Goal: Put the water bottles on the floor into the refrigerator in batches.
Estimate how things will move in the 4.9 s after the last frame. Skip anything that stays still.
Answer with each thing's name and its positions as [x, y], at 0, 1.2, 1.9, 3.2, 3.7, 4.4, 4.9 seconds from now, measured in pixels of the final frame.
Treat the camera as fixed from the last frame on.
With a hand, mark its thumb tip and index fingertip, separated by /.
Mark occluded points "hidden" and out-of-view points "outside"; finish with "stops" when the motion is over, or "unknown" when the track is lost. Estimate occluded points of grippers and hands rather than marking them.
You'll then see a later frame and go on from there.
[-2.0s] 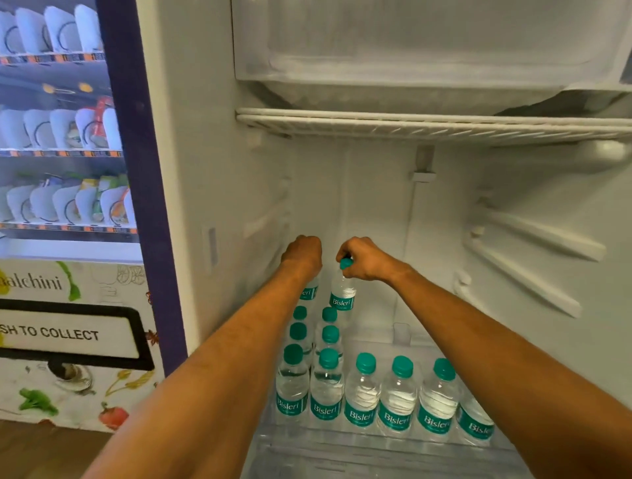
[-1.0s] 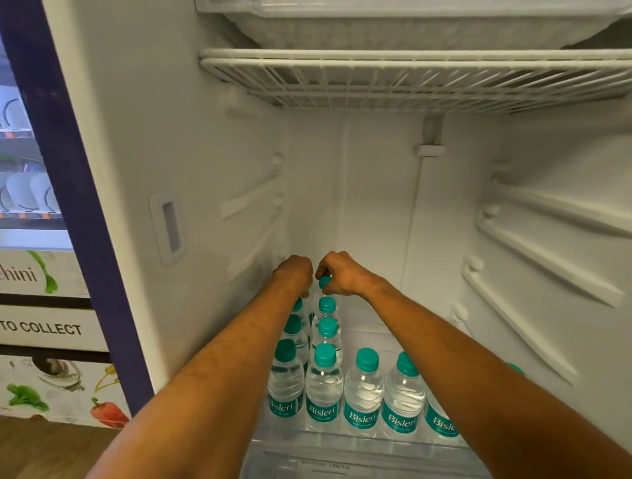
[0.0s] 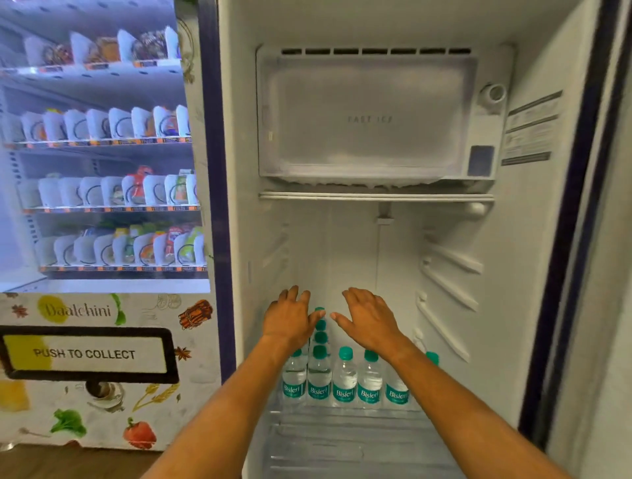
clear water bottle with teal cap: hidden outside outside [168, 473] [280, 352] [323, 296] [337, 300]
clear water bottle with teal cap: hidden outside outside [250, 469] [348, 343] [369, 296] [369, 301]
left hand: [322, 308]/[305, 289] outside outside [224, 398]/[205, 385] [312, 304]/[301, 301] [335, 267]/[331, 259] [351, 277]/[337, 273]
right hand: [333, 311]/[344, 290] outside outside [258, 395]/[258, 397] [340, 297]/[341, 295] [364, 267]/[367, 268] [367, 283]/[366, 276]

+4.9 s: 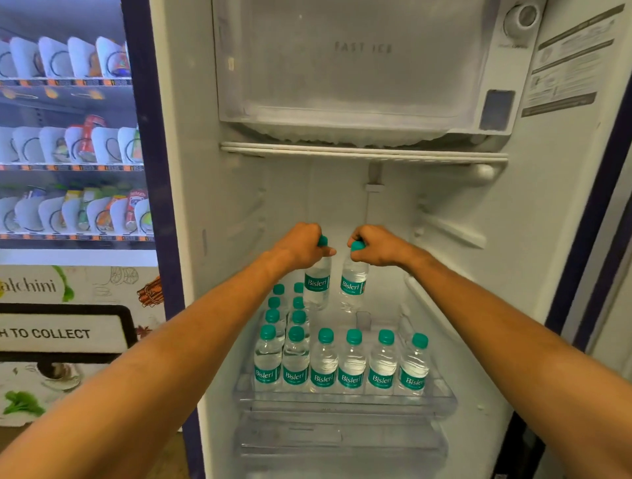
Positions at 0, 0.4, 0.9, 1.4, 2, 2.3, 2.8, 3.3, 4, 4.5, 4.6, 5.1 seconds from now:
clear water bottle with teal cap: [317, 277] [328, 303] [328, 323] [324, 325] stops
clear water bottle with teal cap: [354, 278] [352, 307] [350, 325] stops
left hand: [334, 251]/[318, 246] [340, 283]/[328, 276] [338, 320]/[326, 308] [335, 324]/[323, 312] [337, 297]/[320, 267] [322, 338]/[304, 294] [149, 473]/[153, 404] outside outside outside outside [94, 443]/[106, 413]
right hand: [353, 258]/[351, 249] [350, 288]/[349, 277] [348, 320]/[345, 306] [346, 326]/[342, 311] [346, 303]/[359, 278] [331, 340]/[352, 302] [198, 458]/[233, 412] outside outside outside outside [133, 444]/[136, 443]

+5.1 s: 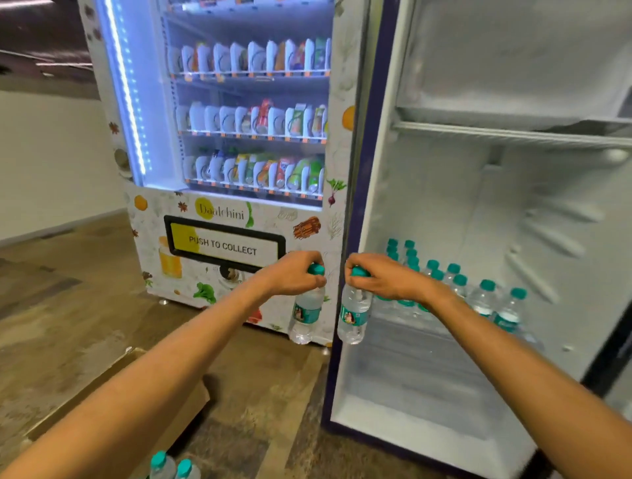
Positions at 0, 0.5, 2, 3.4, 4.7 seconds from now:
clear water bottle with teal cap: [307, 307] [396, 250] [448, 225] [431, 259] [429, 259]
clear water bottle with teal cap: [354, 309] [449, 258] [479, 231] [449, 263] [448, 262]
left hand: [326, 279]/[325, 269] [417, 225]/[401, 216] [460, 210]/[447, 206] [440, 263]/[426, 256] [330, 318]/[324, 294]
right hand: [349, 281]/[350, 281] [445, 226]/[442, 226] [476, 216]/[477, 209] [442, 264]/[443, 254] [350, 324]/[365, 309]

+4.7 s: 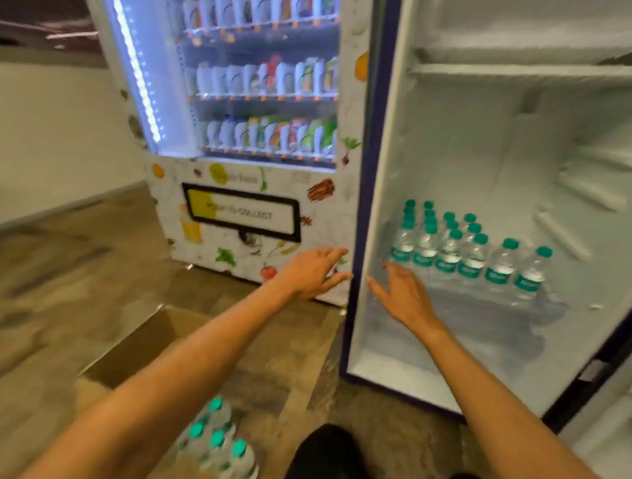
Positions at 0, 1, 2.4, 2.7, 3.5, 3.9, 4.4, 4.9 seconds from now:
clear water bottle with teal cap: hidden [195, 413] [326, 226] [379, 192] [455, 173] [467, 169] [455, 194] [446, 214]
clear water bottle with teal cap: [219, 415] [211, 401] [386, 240] [469, 201] [516, 168] [509, 176] [487, 193] [467, 212]
left hand: [342, 276]/[336, 253] [188, 401]/[201, 390] [348, 191]/[343, 189] [402, 150]/[401, 152] [479, 142]/[459, 141] [488, 143]/[472, 143] [473, 177]/[457, 174] [459, 209]/[443, 202]
right hand: [363, 282]/[378, 268] [211, 413]/[216, 397] [390, 212]/[384, 210] [462, 171]/[457, 174] [515, 145]/[509, 142] [509, 158]/[505, 152] [489, 179]/[486, 171] [465, 210]/[462, 202]

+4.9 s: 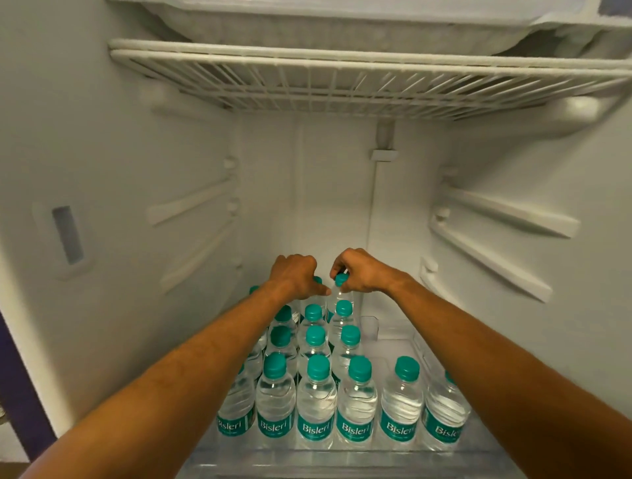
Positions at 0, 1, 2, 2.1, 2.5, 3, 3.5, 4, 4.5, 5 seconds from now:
clear water bottle with teal cap: outside outside outside outside outside outside outside outside [254, 391] [348, 297]
clear water bottle with teal cap: outside outside outside outside outside outside outside outside [452, 324] [454, 260]
left hand: [331, 288]/[308, 279] [322, 270]/[299, 239] unknown
right hand: [339, 289]/[334, 276] [338, 282]/[351, 256] outside unknown

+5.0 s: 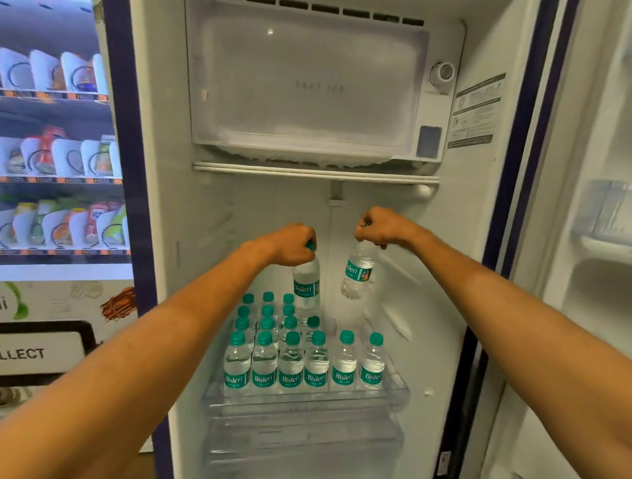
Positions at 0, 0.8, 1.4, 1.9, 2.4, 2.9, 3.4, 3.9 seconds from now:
clear water bottle with teal cap: [306, 281] [340, 308] [345, 326] [317, 341] [317, 341] [317, 341] hidden hidden
clear water bottle with teal cap: [359, 267] [367, 312] [367, 332] [359, 337] stops
left hand: [312, 253]/[312, 244] [343, 294]/[339, 286] [351, 325]/[343, 319] [355, 306]/[339, 291] [332, 324]/[316, 284] outside/[85, 437] outside outside
right hand: [359, 238]/[364, 240] [368, 294]/[369, 284] [365, 327]/[365, 315] [357, 304]/[364, 295] [337, 324]/[356, 300] [140, 476]/[177, 433] outside outside

